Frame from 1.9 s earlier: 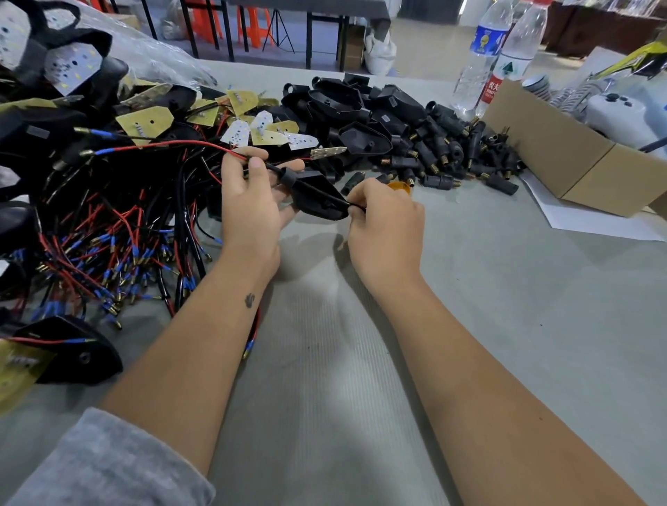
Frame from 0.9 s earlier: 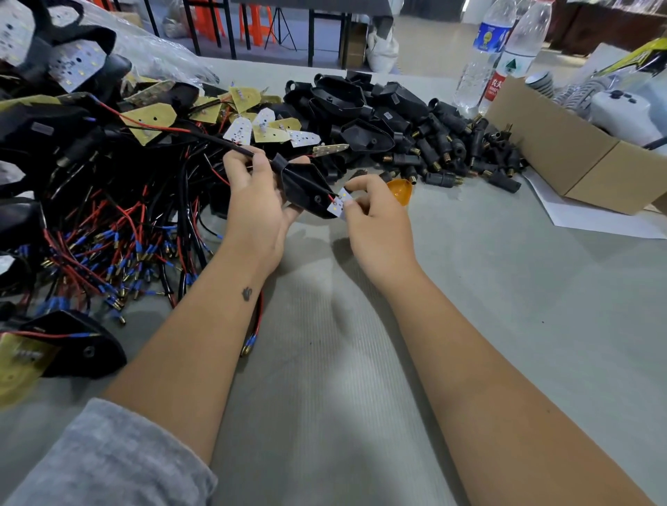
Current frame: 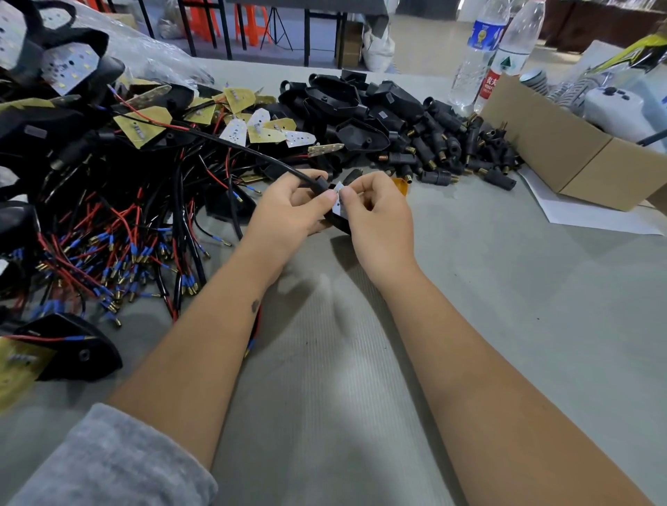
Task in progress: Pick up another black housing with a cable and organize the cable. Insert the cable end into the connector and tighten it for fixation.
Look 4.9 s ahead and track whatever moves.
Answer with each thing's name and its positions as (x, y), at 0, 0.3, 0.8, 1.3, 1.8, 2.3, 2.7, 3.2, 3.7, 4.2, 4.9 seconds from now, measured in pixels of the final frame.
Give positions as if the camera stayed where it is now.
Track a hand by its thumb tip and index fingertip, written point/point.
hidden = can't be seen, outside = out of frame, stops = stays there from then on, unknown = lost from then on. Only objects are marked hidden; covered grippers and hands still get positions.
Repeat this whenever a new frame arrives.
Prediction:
black lamp housing with LED board and cable: (336, 207) (337, 208) (325, 220) (337, 288) (329, 314) (324, 332) (323, 331) (319, 339) (319, 353) (316, 360) (316, 367)
black cylindrical connector with threaded tip: (352, 176) (352, 176) (352, 176) (352, 176) (352, 176) (352, 176) (352, 176) (352, 176) (345, 207) (366, 189) (391, 175)
left hand: (328, 191)/(328, 176) (322, 188)/(329, 174) (299, 162)/(327, 179) (357, 229)/(364, 259) (279, 162)/(321, 190) (276, 170)/(298, 174) (269, 184)/(289, 174) (287, 188)/(305, 171) (290, 197)/(306, 190) (325, 182)/(327, 195) (307, 188)/(310, 179)
right hand: (342, 185)/(345, 195) (344, 188)/(347, 201) (346, 172)/(332, 186) (356, 182)/(340, 187) (325, 200)/(331, 214) (300, 239)/(317, 244) (369, 206)/(369, 192) (328, 201)/(332, 168) (346, 214)/(357, 205) (363, 188)/(370, 181) (387, 184)/(394, 168)

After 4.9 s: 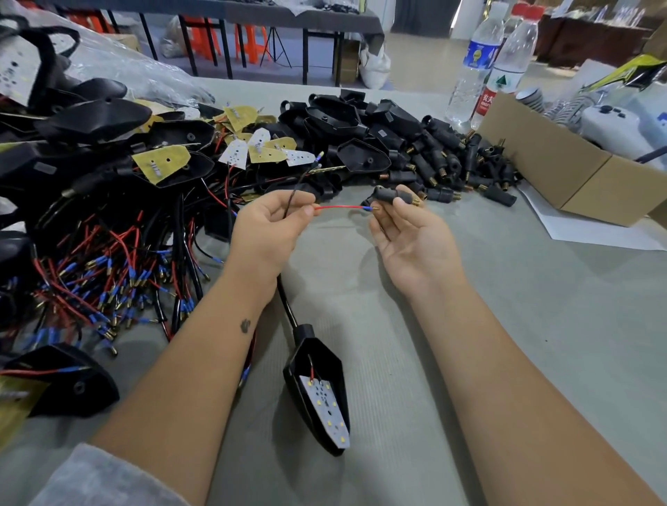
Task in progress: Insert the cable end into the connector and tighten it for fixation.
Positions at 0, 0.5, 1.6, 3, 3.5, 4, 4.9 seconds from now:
black lamp housing with LED board and cable: (318, 393) (319, 394) (318, 394) (319, 398) (319, 405) (322, 415) (325, 434)
black cylindrical connector with threaded tip: (392, 195) (385, 199) (378, 198) (377, 199) (357, 210) (355, 207) (336, 215)
left hand: (307, 209)/(311, 199) (300, 204)/(301, 194) (316, 202)/(321, 205) (314, 207)/(309, 201) (328, 208)/(327, 203) (298, 208)/(307, 199) (302, 197)/(326, 200)
right hand: (387, 204)/(395, 188) (383, 212)/(384, 184) (376, 201)/(376, 190) (376, 207)/(377, 185) (355, 209)/(356, 196) (348, 204)/(352, 202) (363, 186)/(319, 205)

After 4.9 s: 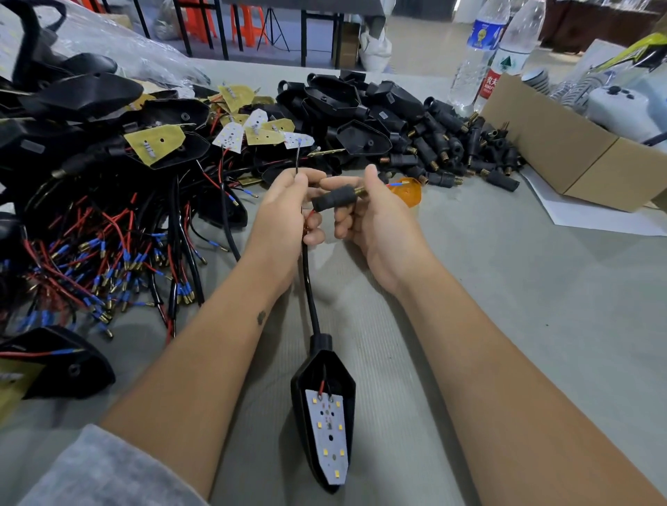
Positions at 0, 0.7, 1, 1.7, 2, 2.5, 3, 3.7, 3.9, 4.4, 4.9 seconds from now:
black lamp housing with LED board and cable: (324, 417) (323, 393) (319, 393) (331, 400) (333, 402) (333, 408) (331, 396) (333, 405) stops
black cylindrical connector with threaded tip: (336, 198) (362, 188) (371, 189) (366, 193) (358, 193) (359, 191) (345, 186) (353, 193) stops
left hand: (301, 179)/(325, 183) (281, 170)/(304, 149) (317, 190)/(322, 190) (331, 200)/(337, 202) (323, 199)/(328, 204) (324, 190)/(331, 193) (310, 181)/(316, 188) (327, 197)/(333, 195) (329, 197)/(335, 192) (325, 187)/(325, 199) (328, 189)/(324, 204)
right hand: (363, 168)/(318, 188) (396, 172)/(354, 174) (404, 175)/(363, 174) (398, 171)/(356, 183) (387, 167)/(348, 183) (389, 167)/(345, 184) (347, 185)/(338, 177) (360, 172)/(343, 187) (354, 182)/(343, 181) (351, 184)/(349, 185) (346, 189)/(354, 184)

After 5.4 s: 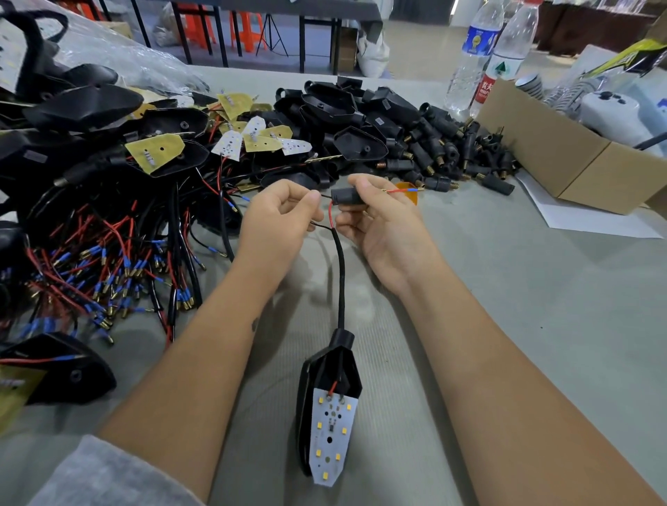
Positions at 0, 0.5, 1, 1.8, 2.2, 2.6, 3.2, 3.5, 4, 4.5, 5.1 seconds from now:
black lamp housing with LED board and cable: (328, 412) (329, 412) (327, 412) (326, 409) (326, 405) (326, 404) (323, 403) (323, 394) (310, 374) (292, 369) (291, 335)
left hand: (313, 193)/(317, 205) (314, 192)/(327, 193) (319, 197)/(325, 197) (318, 200)/(326, 205) (338, 209)/(330, 202) (332, 210)/(337, 201) (339, 221)/(346, 223) (353, 219)/(346, 224) (339, 221)/(350, 222) (346, 221)/(309, 203) (330, 221)/(332, 187)
right hand: (350, 186)/(350, 184) (344, 192)/(345, 188) (344, 192)/(341, 190) (343, 192)/(343, 190) (357, 177)/(355, 188) (353, 177)/(348, 194) (348, 191)/(350, 195) (366, 177)/(367, 189) (355, 182)/(360, 195) (340, 188)/(348, 199) (350, 191)/(343, 192)

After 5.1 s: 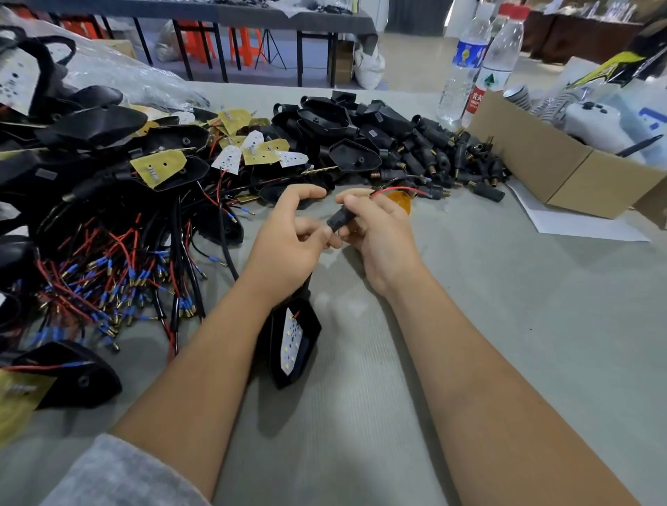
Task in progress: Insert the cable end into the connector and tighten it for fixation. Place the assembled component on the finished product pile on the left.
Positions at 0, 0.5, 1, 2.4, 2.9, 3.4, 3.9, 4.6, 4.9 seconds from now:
black lamp housing with LED board and cable: (291, 340) (291, 319) (290, 315) (300, 245) (289, 230) (200, 158) (63, 95) outside hidden
black cylindrical connector with threaded tip: (343, 217) (364, 203) (344, 217) (364, 208) (344, 208) (279, 186) (173, 168) hidden hidden
left hand: (326, 229)/(328, 197) (338, 239)/(340, 254) (334, 231)/(341, 242) (314, 215)/(317, 228) (297, 215)/(307, 200) (279, 167)/(299, 164) (165, 129)/(185, 126) outside outside
right hand: (345, 200)/(339, 202) (364, 187)/(371, 198) (343, 187)/(342, 206) (400, 184)/(385, 190) (379, 186)/(374, 198) (329, 191)/(314, 189) (222, 278)/(223, 236) outside (152, 225)/(122, 221)

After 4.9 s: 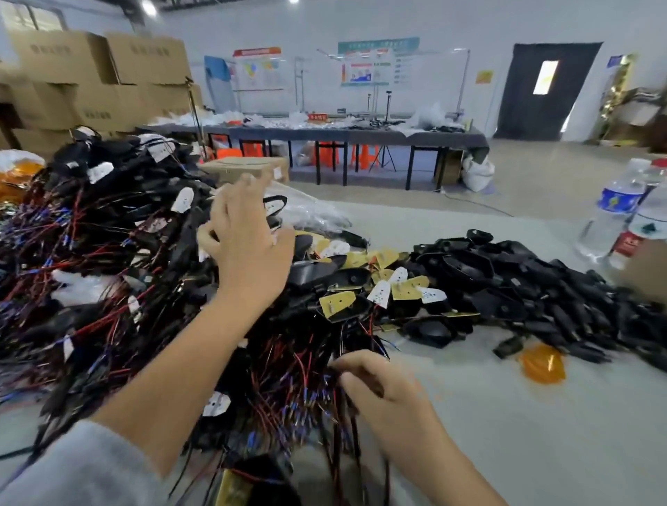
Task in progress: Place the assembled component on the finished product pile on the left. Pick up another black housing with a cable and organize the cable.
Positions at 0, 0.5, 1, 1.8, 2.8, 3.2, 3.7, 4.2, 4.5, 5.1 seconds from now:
white LED board with cable: (379, 294) (381, 292) (561, 340) outside outside outside outside outside outside outside
empty black lamp housing: (428, 332) (428, 332) (428, 332) (428, 332) (476, 369) (471, 391) (491, 409) (494, 405) (486, 370) (506, 359)
left hand: (282, 224)/(271, 181) (373, 324)/(361, 349) (535, 428)/(516, 451) (473, 365)/(455, 331) (476, 360)/(458, 388) (451, 358)/(472, 361) (478, 392)/(478, 351) (465, 386)/(483, 372) (461, 370)/(469, 358) (479, 377)/(483, 345)
right hand: (343, 373)/(328, 370) (465, 406)/(448, 406) (533, 376)/(518, 391) (545, 369)/(533, 368) (521, 374)/(531, 374) (531, 377)/(555, 394) (528, 382)/(529, 376) (518, 388)/(529, 388) (510, 392)/(525, 393) (507, 392)/(518, 392)

